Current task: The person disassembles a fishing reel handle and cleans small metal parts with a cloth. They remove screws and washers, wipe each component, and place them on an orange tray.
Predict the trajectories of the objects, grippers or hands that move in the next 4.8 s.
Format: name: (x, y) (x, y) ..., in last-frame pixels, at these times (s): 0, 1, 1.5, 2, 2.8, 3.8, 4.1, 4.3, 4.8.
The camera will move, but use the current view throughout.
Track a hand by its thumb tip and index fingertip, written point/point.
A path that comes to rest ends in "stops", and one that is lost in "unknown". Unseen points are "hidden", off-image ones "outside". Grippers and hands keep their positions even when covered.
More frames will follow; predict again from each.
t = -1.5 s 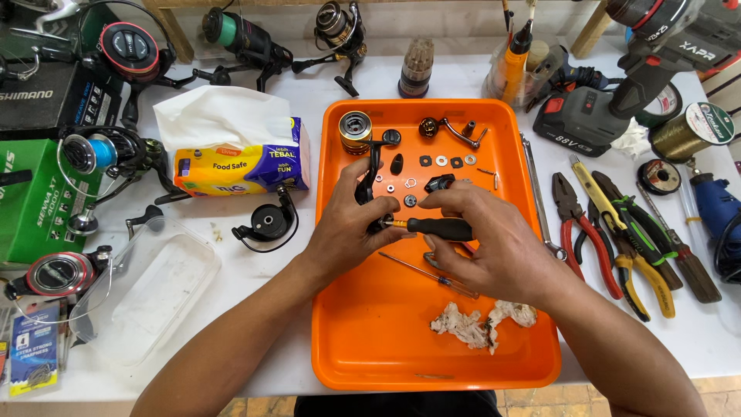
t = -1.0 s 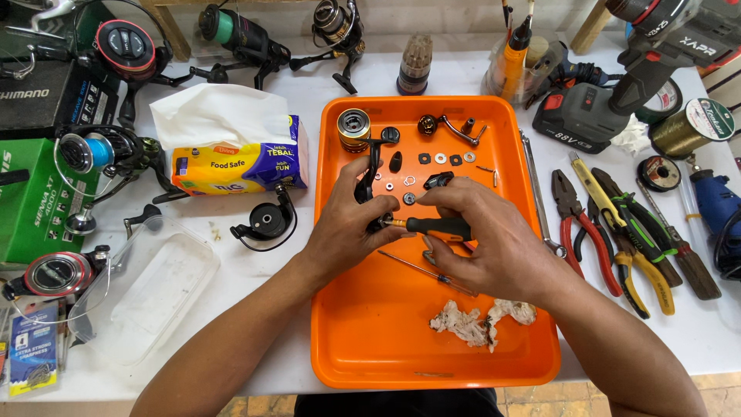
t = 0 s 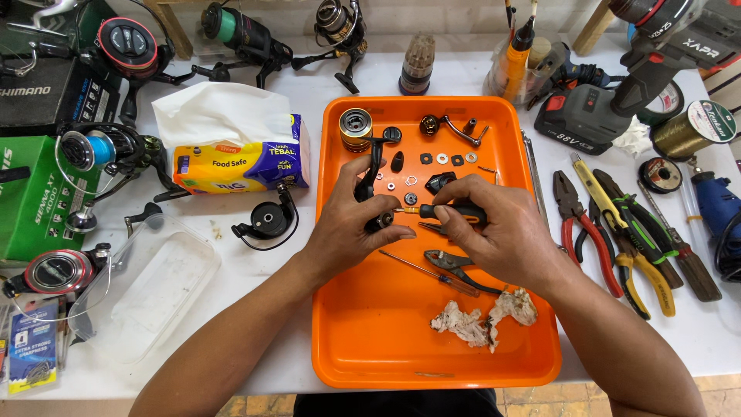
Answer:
black and orange screwdriver: (445, 212) (444, 215) (444, 212) (444, 213) (445, 214) (439, 226) stops
left hand: (417, 229)/(399, 204) (415, 227)/(397, 204) (415, 233)/(396, 203) (415, 232)/(397, 204) (411, 220)/(396, 206) (405, 212)/(393, 203) stops
right hand: (443, 207)/(439, 196) (433, 224)/(434, 181) (445, 211)/(438, 181) (441, 204)/(438, 176) (440, 213)/(438, 187) (430, 228)/(425, 196) (443, 223)/(429, 197) (431, 241)/(425, 201) (436, 222)/(429, 194)

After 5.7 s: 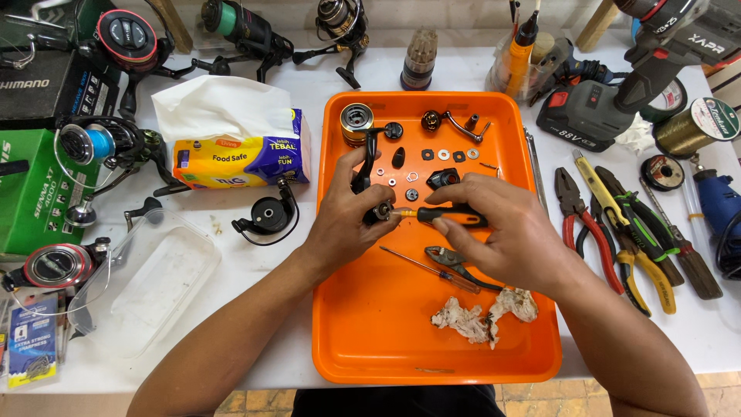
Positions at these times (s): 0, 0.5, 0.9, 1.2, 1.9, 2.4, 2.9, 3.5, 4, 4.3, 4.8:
black fishing reel body: (367, 195) (366, 194) (364, 193) (363, 192) (352, 181) (334, 175) (340, 180) (362, 192) (362, 191) (361, 189) (345, 177)
black and orange screwdriver: (443, 215) (440, 225) (413, 235) (412, 233) (415, 241) (356, 286) (397, 259) (414, 207) (407, 199) (405, 193) (384, 267)
left hand: (406, 206)/(392, 198) (406, 203)/(389, 197) (397, 202)/(387, 193) (396, 203)/(386, 194) (393, 187)/(374, 186) (376, 177)/(358, 178) (380, 183)/(364, 179) (390, 195)/(381, 192) (388, 195)/(379, 190) (389, 197)/(379, 193) (384, 182)/(367, 180)
right hand: (439, 219)/(425, 199) (412, 222)/(413, 208) (391, 215)/(393, 212) (389, 214)/(395, 213) (391, 225)/(391, 223) (352, 277)/(347, 269) (371, 245)/(362, 241) (385, 192)/(392, 196) (393, 196)/(395, 195) (392, 199)/(392, 189) (370, 266)/(370, 255)

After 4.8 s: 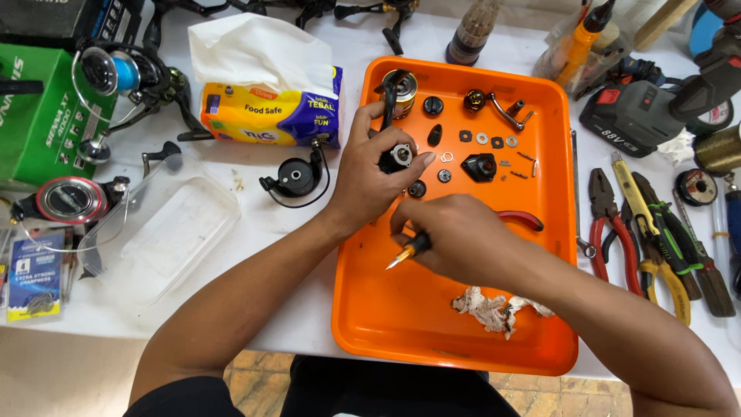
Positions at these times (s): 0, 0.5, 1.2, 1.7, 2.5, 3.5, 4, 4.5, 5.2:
black fishing reel body: (391, 145) (388, 145) (398, 156) (403, 156) (404, 159) (409, 163) (412, 169) stops
black and orange screwdriver: (417, 244) (380, 253) (454, 188) (477, 155) (475, 173) (478, 188) (477, 196) stops
left hand: (433, 156)/(414, 151) (430, 157)/(412, 152) (432, 172)/(419, 162) (447, 177)/(424, 160) (448, 178)/(427, 162) (447, 181)/(431, 168) (440, 187)/(432, 171) (442, 188)/(429, 174) (446, 190)/(430, 175)
right hand: (402, 241)/(404, 230) (379, 251)/(369, 240) (425, 174)/(423, 161) (477, 170)/(475, 142) (471, 175)/(468, 163) (465, 194)/(456, 160) (460, 201)/(445, 177) (453, 198)/(438, 185) (455, 190)/(437, 182)

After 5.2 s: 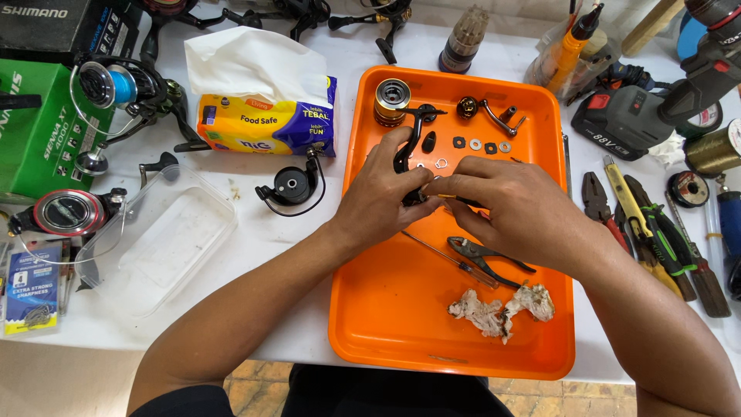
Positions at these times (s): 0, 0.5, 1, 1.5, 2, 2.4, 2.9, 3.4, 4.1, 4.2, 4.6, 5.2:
black fishing reel body: (406, 176) (405, 174) (384, 152) (384, 153) (390, 157) (394, 160) stops
black and orange screwdriver: (469, 203) (476, 199) (396, 250) (387, 258) (464, 185) (442, 177) (520, 157) (538, 162) (488, 181) (483, 188) (489, 188) (503, 227)
thin metal retainer ring: hidden hidden hidden hidden hidden (409, 173) (481, 177) (534, 178) (476, 185) (473, 190) stops
left hand: (440, 196)/(424, 182) (446, 195)/(427, 181) (426, 162)/(411, 154) (430, 164)/(412, 155) (434, 185)/(412, 155) (438, 192)/(414, 150) (435, 183)/(413, 152) (436, 186)/(422, 161) (438, 175)/(426, 158) stops
right hand: (448, 197)/(430, 189) (453, 198)/(435, 186) (388, 250)/(377, 248) (379, 258)/(365, 255) (439, 197)/(436, 167) (417, 184)/(413, 151) (478, 178)/(472, 147) (538, 182)/(502, 169) (467, 190)/(467, 174) (468, 197)/(467, 177) (477, 197)/(475, 177) (491, 248)/(495, 223)

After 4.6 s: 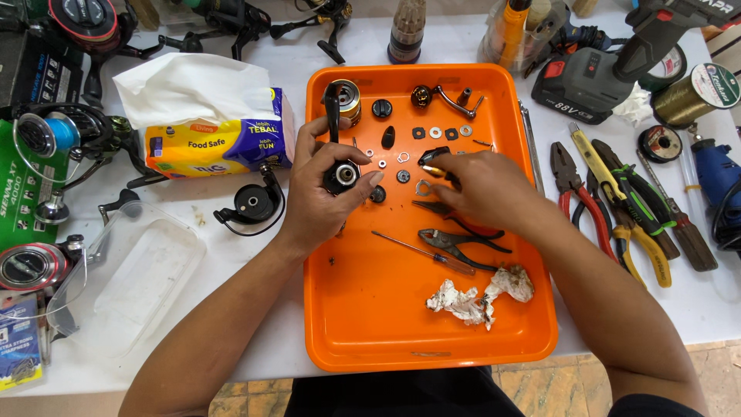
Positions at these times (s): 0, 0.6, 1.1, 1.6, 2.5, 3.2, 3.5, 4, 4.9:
black fishing reel body: (337, 163) (338, 165) (339, 166) (341, 167) (343, 172) (362, 184) (364, 184) (367, 184) (360, 183)
black and orange screwdriver: (447, 176) (466, 214) (461, 290) (439, 316) (463, 213) stops
red-handled needle-nose pliers: (456, 214) (457, 226) (453, 252) stops
dark slip-joint pliers: (453, 243) (452, 248) (444, 275) stops
thin clear-handled screwdriver: (428, 254) (428, 254) (413, 265) (416, 271) stops
crumpled stained tissue: (456, 302) (456, 302) (444, 318) (427, 322) (404, 312) stops
crumpled stained tissue: (509, 284) (509, 284) (513, 329) (507, 326) (494, 320) stops
silver pinion gear assembly: (346, 174) (348, 174) (349, 175) (350, 177) (352, 184) (380, 202) (383, 201) stops
left hand: (380, 175)/(365, 160) (381, 174)/(366, 160) (381, 175)/(366, 160) (382, 178)/(369, 165) (394, 200)/(369, 172) (400, 195)/(388, 186) (399, 198)/(389, 182) (398, 196)/(394, 179) (404, 196)/(391, 175)
right hand: (437, 187)/(434, 166) (458, 236)/(461, 209) (452, 313)/(449, 287) (426, 319)/(441, 320) (469, 219)/(456, 199) (381, 213)/(396, 200) (384, 206)/(404, 206) (387, 203)/(403, 206) (396, 196)/(408, 202)

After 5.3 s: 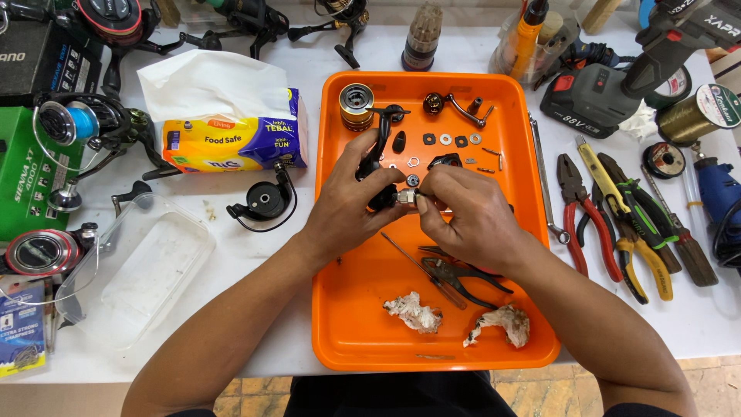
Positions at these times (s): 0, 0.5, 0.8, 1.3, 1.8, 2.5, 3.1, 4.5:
silver pinion gear assembly: (406, 197) (418, 185) (415, 185) (411, 184) (414, 196) (408, 197) (411, 199) (397, 178)
small silver ball bearing: hidden (426, 185) (424, 184) (420, 183) (418, 196) (409, 197) (417, 199) (427, 189)
left hand: (416, 200)/(404, 176) (411, 202)/(404, 183) (403, 197)/(398, 182) (401, 192)/(398, 184) (405, 196)/(407, 186) (401, 194)/(406, 186) (404, 196)/(409, 190) (395, 185)/(396, 173)
right hand: (418, 195)/(422, 201) (438, 175)/(429, 195) (434, 175)/(425, 192) (432, 176)/(422, 188) (421, 193)/(433, 198) (405, 212)/(417, 178) (409, 208)/(414, 181) (419, 199)/(426, 171)

